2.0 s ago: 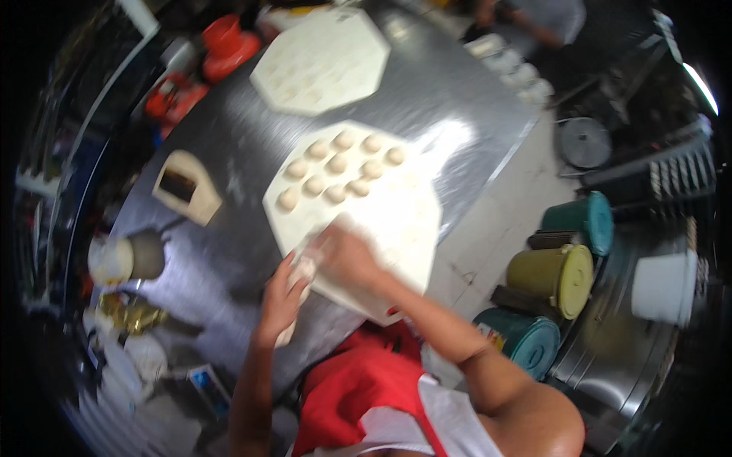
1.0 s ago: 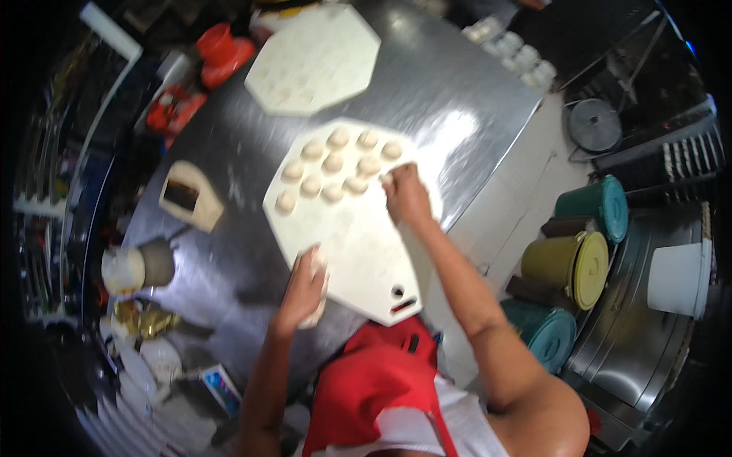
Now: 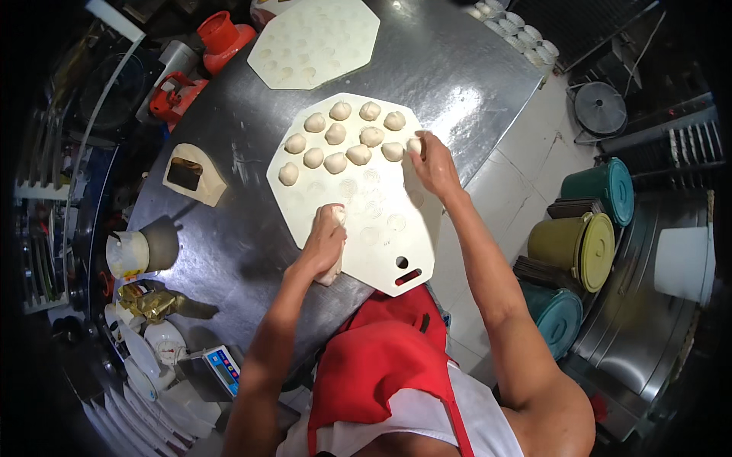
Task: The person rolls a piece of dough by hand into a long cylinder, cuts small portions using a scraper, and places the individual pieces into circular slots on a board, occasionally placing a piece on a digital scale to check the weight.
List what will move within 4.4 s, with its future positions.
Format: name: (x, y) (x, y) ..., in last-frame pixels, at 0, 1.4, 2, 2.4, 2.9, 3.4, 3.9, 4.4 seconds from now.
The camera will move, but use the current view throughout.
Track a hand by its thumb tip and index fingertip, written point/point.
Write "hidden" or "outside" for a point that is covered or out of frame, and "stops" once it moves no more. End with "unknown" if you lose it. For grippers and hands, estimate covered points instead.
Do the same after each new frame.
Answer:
short dough log: (333, 251) (335, 248) (328, 258) (323, 265) (316, 275) (314, 275) (311, 276) (298, 280)
small dough ball: hidden hidden (339, 255) (314, 257) (343, 188) stops
small dough ball: hidden hidden hidden hidden hidden (302, 252) (316, 190) (318, 187)
left hand: (339, 225)/(336, 212) (337, 250)/(331, 227) (343, 263)/(343, 262) (341, 247)/(336, 239) (318, 263)/(308, 239) (319, 266)/(317, 260) (307, 274)/(299, 256) (300, 281)/(306, 277)
right hand: (412, 157)/(416, 144) (368, 185)/(376, 175) (330, 254)/(348, 239) (323, 264)/(324, 252) (323, 226)/(333, 211) (290, 258)/(308, 251) (324, 193)/(320, 181) (277, 269)/(296, 259)

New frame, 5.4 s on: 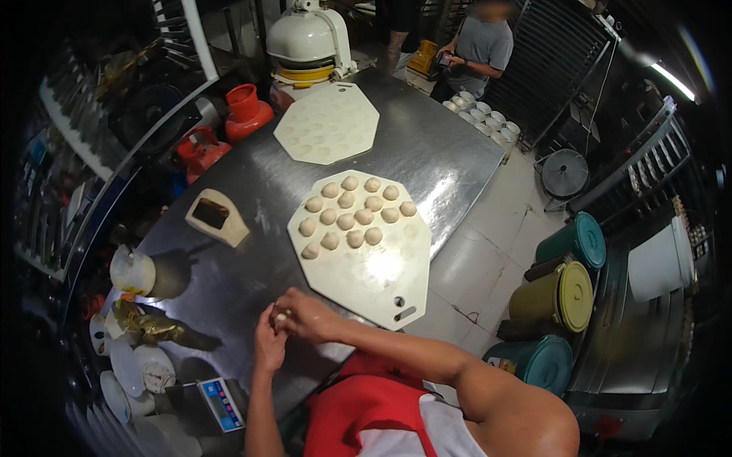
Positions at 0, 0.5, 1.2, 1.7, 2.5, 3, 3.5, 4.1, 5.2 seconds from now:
dough scraper with dark blade: (210, 213) (210, 213) (210, 213) (212, 219) (247, 250) (219, 212) stops
short dough log: (279, 319) (275, 331) (270, 346) hidden hidden hidden hidden hidden hidden
long dough log: hidden hidden hidden hidden (213, 276) (207, 289) (257, 324) (273, 337) (275, 370)
small dough ball: hidden (350, 289) (370, 235) hidden hidden hidden (387, 239) stops
left hand: (282, 324)/(278, 311) (349, 312)/(345, 308) (274, 345)/(263, 341) (200, 234)/(191, 233) (202, 295)/(196, 292) (221, 283)/(208, 269) (253, 344)/(243, 332) (262, 337)/(241, 326) (340, 312)/(336, 310)
right hand: (279, 320)/(279, 311) (334, 298)/(342, 294) (353, 245)/(360, 223) (217, 218)/(221, 204) (271, 254)/(260, 241) (218, 272)/(207, 259) (262, 323)/(255, 317) (268, 324)/(264, 295) (325, 317)/(330, 313)

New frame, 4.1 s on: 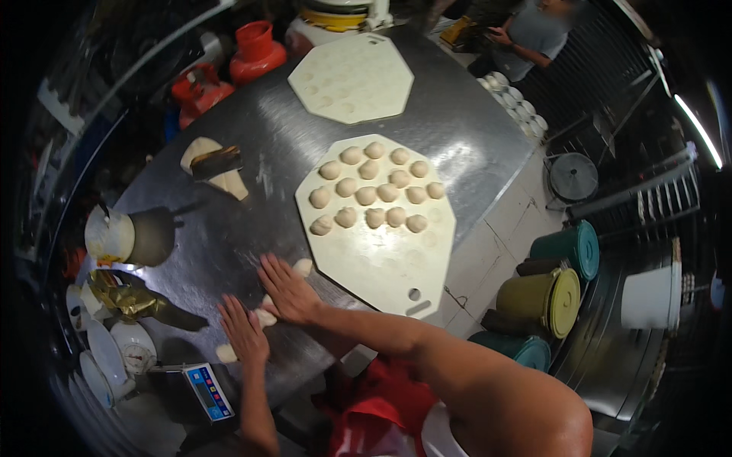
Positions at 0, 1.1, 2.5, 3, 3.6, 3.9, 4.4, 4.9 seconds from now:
long dough log: (265, 314) (271, 363) (272, 350) (272, 357) (291, 331) (323, 301) (304, 323) (334, 297)
small dough ball: hidden (362, 306) (438, 215) stops
small dough ball: hidden hidden (340, 291) (343, 254) stops
small dough ball: hidden hidden hidden (325, 306) (370, 261) (359, 243) (370, 242) (370, 242)
small dough ball: hidden hidden hidden hidden hidden hidden (369, 281) (389, 240)
left hand: (252, 313)/(230, 297) (355, 305)/(349, 300) (335, 297)/(331, 287) (323, 310)/(315, 289) (347, 285)/(340, 270) (330, 297)/(324, 273) (361, 296)/(353, 293) (337, 297)/(335, 269)
right hand: (262, 300)/(260, 266) (343, 318)/(348, 311) (331, 302)/(330, 291) (327, 304)/(327, 297) (363, 270)/(361, 260) (350, 263)/(357, 251) (352, 290)/(358, 284) (378, 257)/(389, 242)

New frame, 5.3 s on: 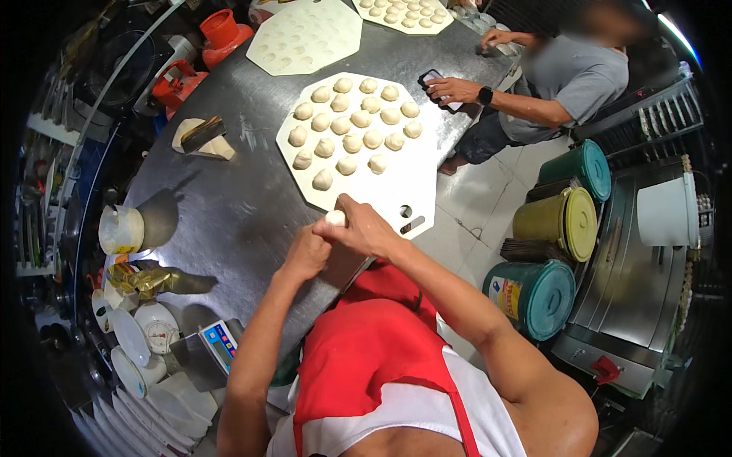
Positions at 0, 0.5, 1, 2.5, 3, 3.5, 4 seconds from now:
long dough log: (336, 221) (349, 211) (343, 227) hidden (328, 252) (322, 260) (313, 271)
small dough ball: (335, 218) (402, 175) (394, 174) stops
small dough ball: hidden hidden hidden (354, 224) (337, 195) (346, 189) (346, 189)
left hand: (336, 228)/(336, 231) (350, 216)/(346, 206) (349, 227)/(345, 217) (362, 246)/(356, 249) (327, 249)/(317, 229) (335, 249)/(337, 248) (320, 255)/(324, 264)
right hand: (332, 211)/(343, 203) (395, 185)/(393, 174) (349, 214)/(350, 202) (341, 239)/(349, 232) (346, 199)/(343, 189) (315, 236)/(333, 227) (302, 244)/(313, 234)

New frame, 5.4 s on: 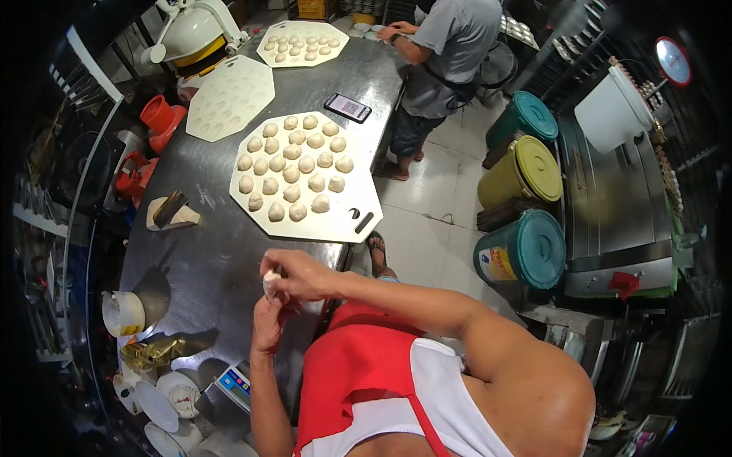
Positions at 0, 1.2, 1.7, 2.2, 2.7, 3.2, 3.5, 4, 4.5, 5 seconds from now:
white octagonal slotted board: (302, 175) (305, 185) (310, 190) (319, 191) (313, 202) (302, 221) (302, 221) (302, 221) (294, 213) (286, 204)
white octagonal slotted board: (230, 97) (230, 97) (230, 97) (230, 97) (230, 97) (235, 93) (229, 93) (210, 109) (265, 166) (475, 217)
long dough log: (272, 281) (276, 283) (269, 274) (263, 265) (266, 273) (240, 234) (226, 210) (206, 172) (273, 233) (348, 290)
left hand: (280, 292)/(286, 288) (289, 272)/(290, 276) (235, 154)/(236, 155) (262, 247)/(272, 244) (267, 257)/(273, 255) (202, 140)/(194, 145) (197, 131)/(195, 143) (200, 159)/(202, 157) (205, 252)/(209, 232) (343, 271)/(356, 275)
right hand: (273, 282)/(273, 273) (374, 221)/(371, 223) (387, 227)/(383, 230) (399, 218)/(384, 209) (389, 233)/(380, 232) (284, 95)/(295, 89) (259, 98)/(265, 99) (222, 137)/(222, 142) (410, 143)/(384, 131) (564, 259)/(552, 230)

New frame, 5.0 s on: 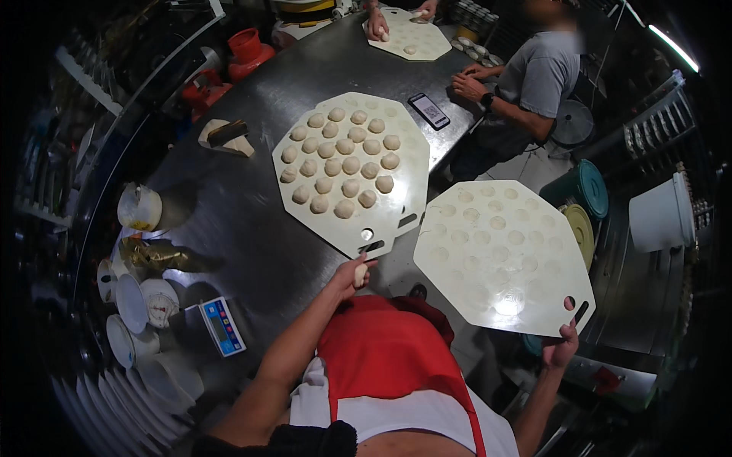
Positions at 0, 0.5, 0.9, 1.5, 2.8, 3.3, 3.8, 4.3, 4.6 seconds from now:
white octagonal slotted board: (337, 174) (335, 158) (334, 157) (314, 71) (312, 59) stops
white octagonal slotted board: (503, 256) (439, 222) (410, 169) (364, 157) stops
long dough log: (360, 274) (333, 254) (350, 251) (324, 195) (330, 156) (307, 219) (289, 183) hidden hidden
left hand: (364, 255)/(373, 264) (327, 227)/(343, 238) (347, 226)/(361, 240) (332, 192)/(329, 187) (328, 185)/(324, 186) (317, 217)/(317, 210) (289, 202)/(294, 198) (311, 198)/(310, 201) (302, 240)/(301, 241)
right hand: (565, 329)/(565, 298) (478, 282)/(475, 264) (402, 220)/(390, 233) (348, 87)/(345, 87) (308, 158)/(322, 164) (319, 168)/(321, 176) (283, 181)/(289, 170) (287, 188)/(295, 186) (285, 209)/(284, 213)

